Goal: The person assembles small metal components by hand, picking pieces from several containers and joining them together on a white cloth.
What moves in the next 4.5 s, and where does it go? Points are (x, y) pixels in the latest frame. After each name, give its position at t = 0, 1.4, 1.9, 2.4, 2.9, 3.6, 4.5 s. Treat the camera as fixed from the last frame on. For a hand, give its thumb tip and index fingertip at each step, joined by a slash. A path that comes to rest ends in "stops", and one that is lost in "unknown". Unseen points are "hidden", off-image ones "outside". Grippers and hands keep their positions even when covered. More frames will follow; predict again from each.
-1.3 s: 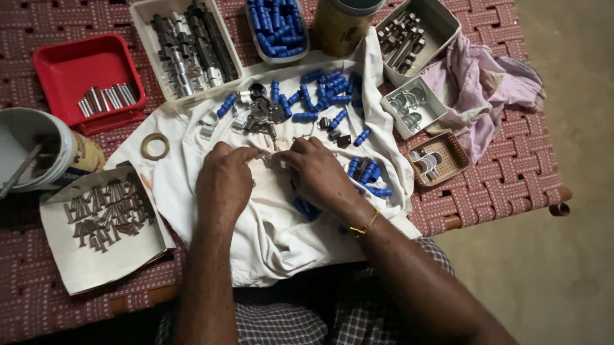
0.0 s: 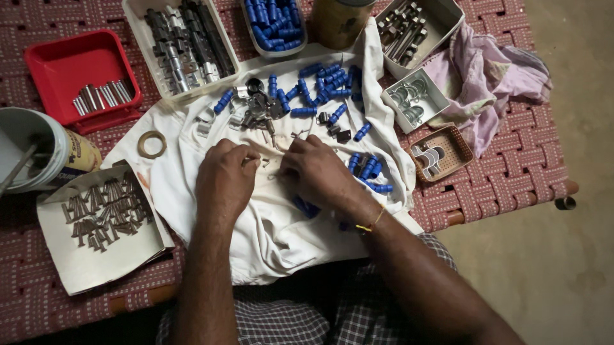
left hand: (258, 163)/(253, 158) (252, 164)/(251, 161) (75, 216)/(60, 222) (38, 271)/(25, 275) (38, 263)/(22, 268) (192, 183)/(185, 182) (262, 168)/(250, 164)
right hand: (284, 179)/(285, 171) (285, 160)/(283, 153) (280, 162)/(281, 156) (272, 167)/(273, 159) (273, 165)/(273, 158) (280, 163)/(280, 157) (280, 160)/(283, 155)

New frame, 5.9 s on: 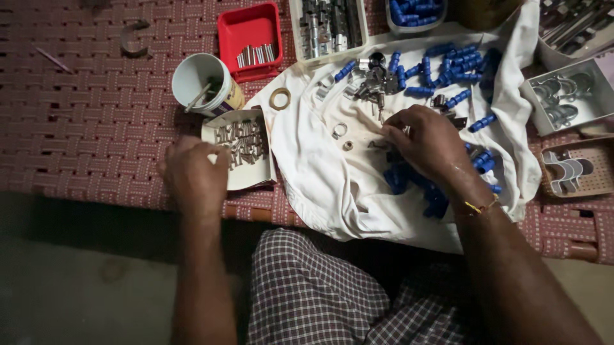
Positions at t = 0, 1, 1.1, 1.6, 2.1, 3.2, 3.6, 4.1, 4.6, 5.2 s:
left hand: (224, 153)/(217, 154) (203, 157)/(199, 157) (202, 153)/(194, 152) (300, 124)/(289, 126) (350, 131)/(343, 133) (381, 123)/(373, 125) (381, 128)/(380, 123) (384, 129)/(380, 122) (385, 126)/(380, 122) (387, 119)/(386, 114)
right hand: (390, 132)/(391, 125) (389, 135)/(390, 129) (389, 134)/(390, 130) (398, 121)/(406, 122) (450, 89)/(449, 96) (402, 145)/(391, 143) (401, 145)/(395, 142) (404, 132)/(403, 127) (391, 134)/(403, 129) (384, 134)/(392, 125)

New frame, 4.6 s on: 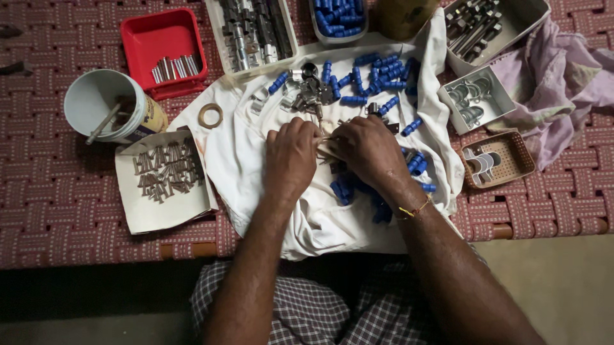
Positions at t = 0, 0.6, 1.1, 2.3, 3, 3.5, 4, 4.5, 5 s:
left hand: (322, 139)/(316, 136) (323, 132)/(321, 127) (292, 137)/(292, 128) (192, 180)/(186, 182) (195, 173)/(187, 173) (206, 175)/(199, 178) (195, 164)/(189, 167) (246, 127)/(240, 134) (305, 162)/(296, 149)
right hand: (329, 147)/(339, 140) (323, 148)/(329, 138) (313, 150)/(320, 143) (313, 144)/(313, 138) (314, 143)/(315, 137) (314, 144)/(315, 138) (319, 137)/(324, 132) (373, 95)/(377, 97) (335, 143)/(340, 136)

